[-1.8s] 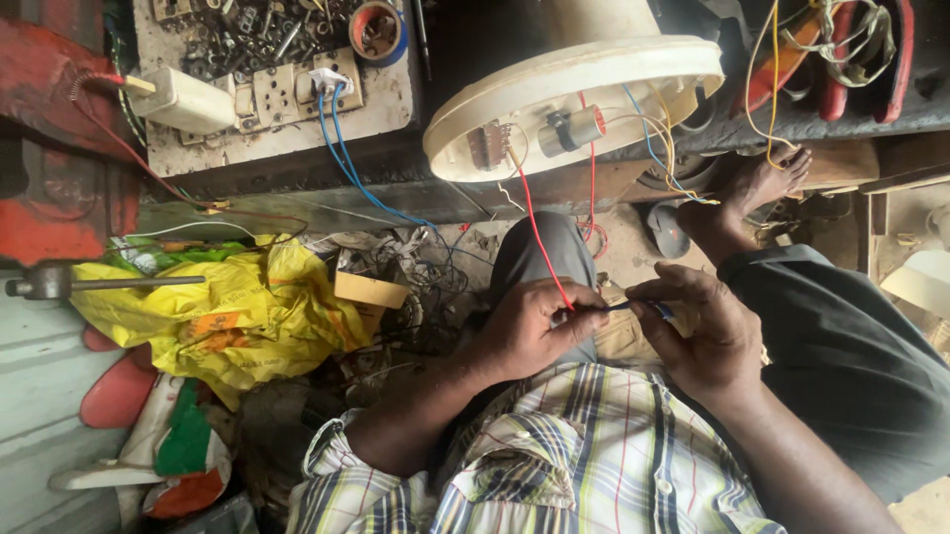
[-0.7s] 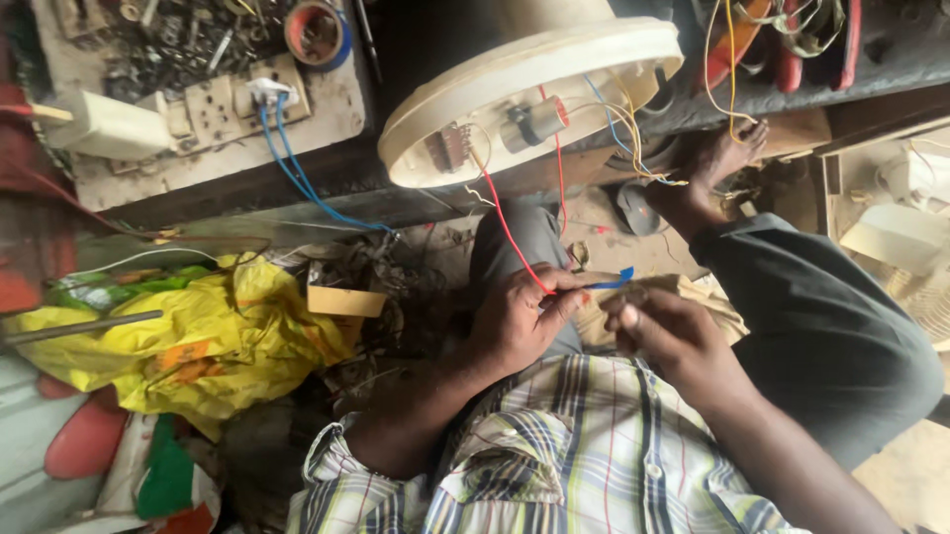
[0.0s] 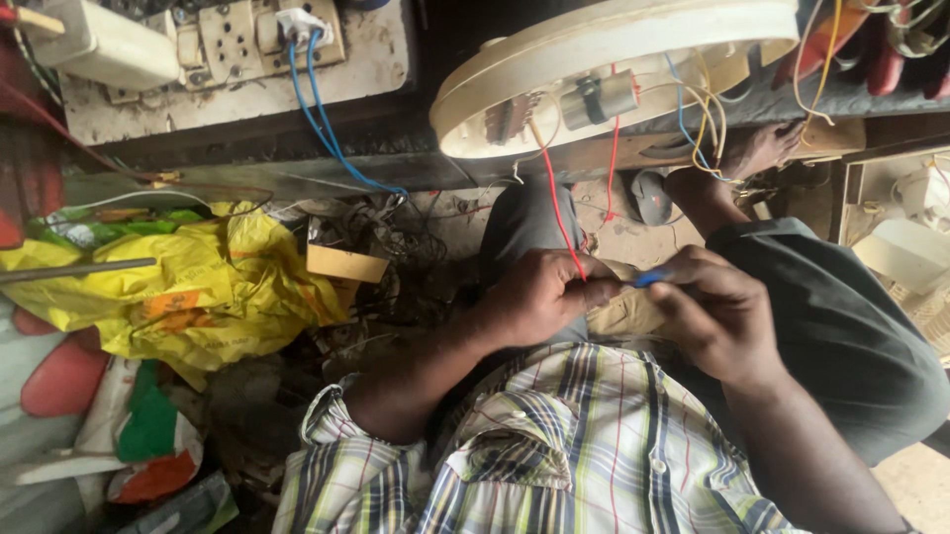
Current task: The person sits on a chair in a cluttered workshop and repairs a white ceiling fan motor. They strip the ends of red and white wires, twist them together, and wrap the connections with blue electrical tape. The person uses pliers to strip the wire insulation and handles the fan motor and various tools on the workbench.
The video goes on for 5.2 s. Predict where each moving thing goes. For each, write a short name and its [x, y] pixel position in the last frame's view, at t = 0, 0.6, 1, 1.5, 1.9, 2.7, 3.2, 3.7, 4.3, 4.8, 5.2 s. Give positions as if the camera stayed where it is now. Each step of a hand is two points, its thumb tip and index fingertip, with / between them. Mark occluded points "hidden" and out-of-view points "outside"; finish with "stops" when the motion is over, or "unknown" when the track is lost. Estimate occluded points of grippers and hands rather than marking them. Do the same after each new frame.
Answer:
long red switch wire: [568, 243] [548, 247] [548, 243] [550, 243] [563, 257] [567, 258] [571, 256] [566, 251] [567, 238] stops
strip of blue electrical tape: [647, 277] [645, 332] [647, 269] [627, 282] [633, 306] [646, 306] [628, 282] [635, 299] [621, 285] [628, 273] [623, 267]
left hand: [612, 292]/[615, 284] [596, 282]/[609, 290] [605, 280]/[607, 276] [605, 294]/[612, 298] [619, 329]/[618, 339] [610, 337]/[615, 344] [611, 321]/[606, 319] [604, 312]/[616, 312] [602, 283]/[609, 273] [608, 276]/[615, 260] [582, 280]/[572, 258]
right hand: [655, 290]/[653, 289] [670, 350]/[664, 333] [714, 321]/[726, 268] [651, 293]/[644, 273] [663, 305]/[638, 288] [674, 292]/[679, 250] [650, 307]/[639, 294] [630, 324]/[639, 317] [709, 319]/[698, 297] [627, 288]/[626, 279] [632, 285]/[626, 272]

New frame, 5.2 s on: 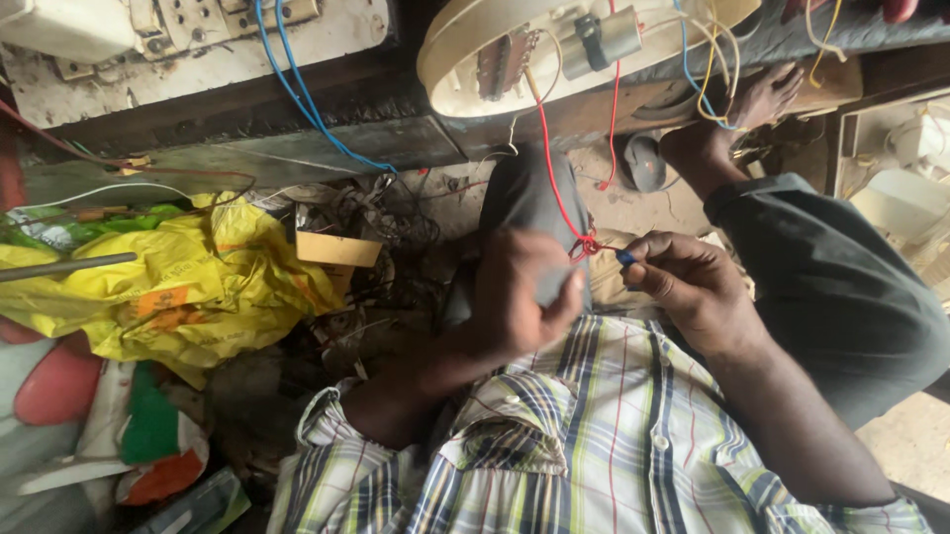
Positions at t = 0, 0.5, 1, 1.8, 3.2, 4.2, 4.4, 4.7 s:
long red switch wire: [572, 225] [571, 217] [575, 210] [574, 206] [578, 207] [546, 215] [539, 215] [449, 185]
strip of blue electrical tape: [625, 258] [625, 257] [627, 255] [619, 259] [616, 255] [625, 273] [627, 279] [729, 249]
left hand: [583, 271]/[572, 249] [617, 267]/[616, 248] [616, 255]/[615, 241] [610, 248]/[609, 230] [600, 252]/[613, 236] [601, 282]/[601, 272] [600, 289]/[600, 278] [541, 240]/[541, 236]
right hand: [635, 276]/[629, 263] [633, 275]/[627, 259] [621, 274]/[621, 250] [616, 272]/[618, 246] [623, 274]/[616, 253] [653, 281]/[642, 268] [658, 290]/[647, 275] [744, 243]/[736, 231]

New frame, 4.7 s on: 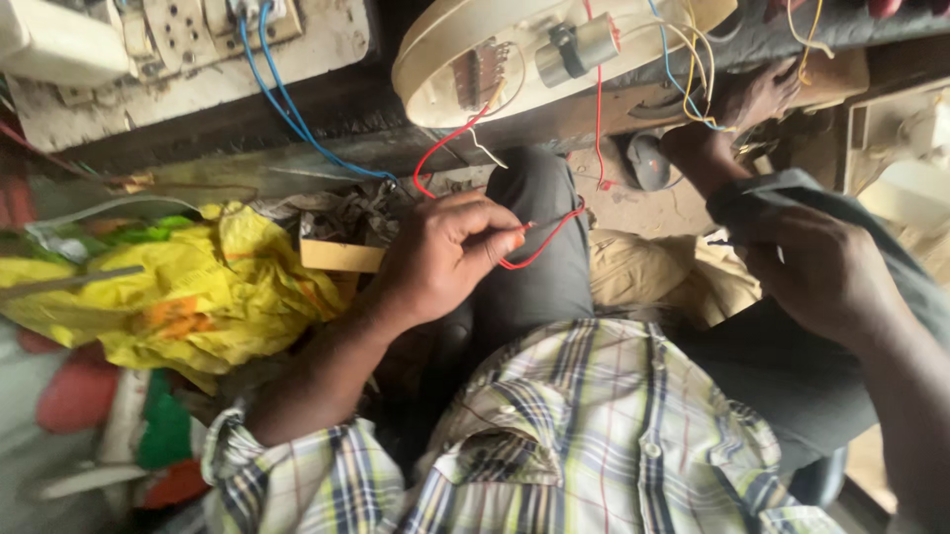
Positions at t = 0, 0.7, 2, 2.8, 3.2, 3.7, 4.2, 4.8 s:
long red switch wire: [429, 194] [490, 218] [478, 196] [482, 195] [471, 194] [478, 201] [485, 218] [493, 212]
red capacitor wire: [598, 125] [598, 125] [576, 159] [571, 152] [564, 149] [572, 155] [590, 161] [597, 160]
strip of blue electrical tape: [720, 242] outside [661, 33] stops
left hand: [525, 244]/[525, 240] [565, 270]/[561, 259] [565, 220]/[566, 198] [584, 203]/[592, 200] [575, 203]/[577, 202] [587, 226]/[583, 208] [603, 242]/[608, 223] [602, 237]/[612, 216]
right hand: [735, 235]/[727, 222] [737, 32]/[716, 22] [587, 220]/[599, 216] [613, 226]/[615, 225] [600, 235]/[625, 199] [624, 222]/[627, 219] [620, 231]/[624, 230] [623, 231]/[624, 227]

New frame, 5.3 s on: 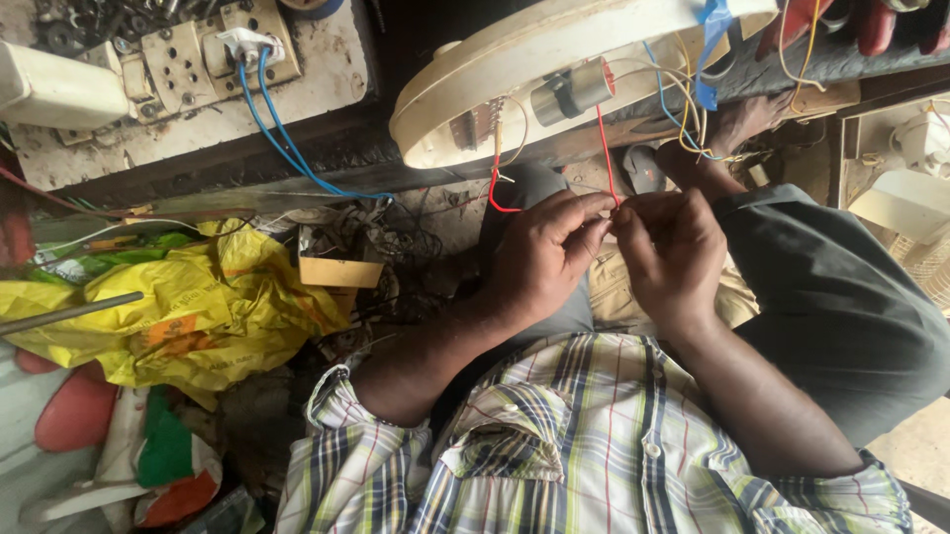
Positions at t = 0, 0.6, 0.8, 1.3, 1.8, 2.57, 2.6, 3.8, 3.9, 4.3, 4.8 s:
right hand: [622, 212]/[641, 210] [642, 218]/[653, 205] [620, 227]/[626, 210] [642, 210]/[622, 219] [620, 217]/[630, 209] [621, 219]/[628, 204] [619, 222]/[622, 206] [627, 213]/[633, 209] [628, 210]/[637, 208] [638, 206]/[639, 204] [626, 216]/[636, 207]

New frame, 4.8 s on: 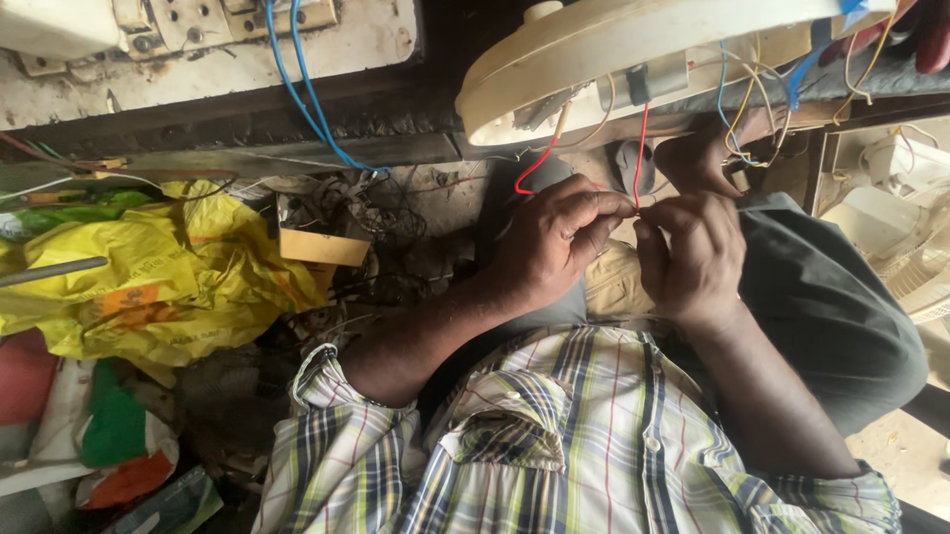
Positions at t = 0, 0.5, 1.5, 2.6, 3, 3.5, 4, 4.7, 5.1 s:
left hand: [613, 221]/[627, 206] [610, 217]/[624, 204] [606, 215]/[620, 202] [605, 223]/[616, 208] stops
right hand: [639, 217]/[651, 209] [648, 211]/[666, 202] [663, 209]/[669, 205] [647, 215]/[635, 226] [654, 217]/[656, 212] [636, 215]/[637, 209] [633, 209]/[652, 202] [644, 215]/[641, 212] [638, 214]/[632, 209]

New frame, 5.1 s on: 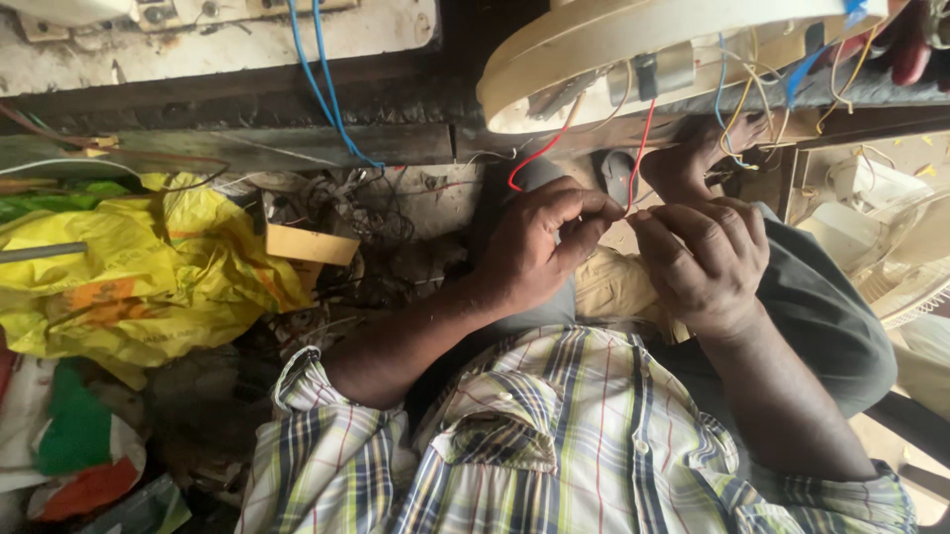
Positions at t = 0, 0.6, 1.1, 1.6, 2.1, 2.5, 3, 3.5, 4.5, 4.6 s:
long red switch wire: [512, 181] [511, 182] [508, 171] [502, 148] [499, 124] [494, 128] [488, 135] [476, 132] [483, 141] [482, 142]
red capacitor wire: [641, 151] [639, 153] [635, 155] [628, 110] [613, 96] [608, 102] [604, 105] [605, 91] [610, 97] [608, 98]
strip of blue electrical tape: [816, 55] [816, 55] [816, 55] [816, 55] [816, 55] outside outside [612, 169] [583, 172] [583, 175]
left hand: [607, 224]/[618, 210] [601, 225]/[610, 211] [600, 229]/[590, 207] [601, 195]/[601, 184] [593, 183]/[587, 176] [594, 191]/[587, 184] [585, 193]/[581, 184] [577, 182]/[580, 172] [573, 185]/[572, 168] [575, 186]/[572, 174]
right hand: [644, 220]/[639, 215] [655, 211]/[641, 216] [624, 224]/[617, 213] [618, 182]/[609, 178] outside outside [829, 31]/[815, 27] [635, 177]/[632, 153] [611, 174]/[610, 132] [609, 179]/[611, 136]

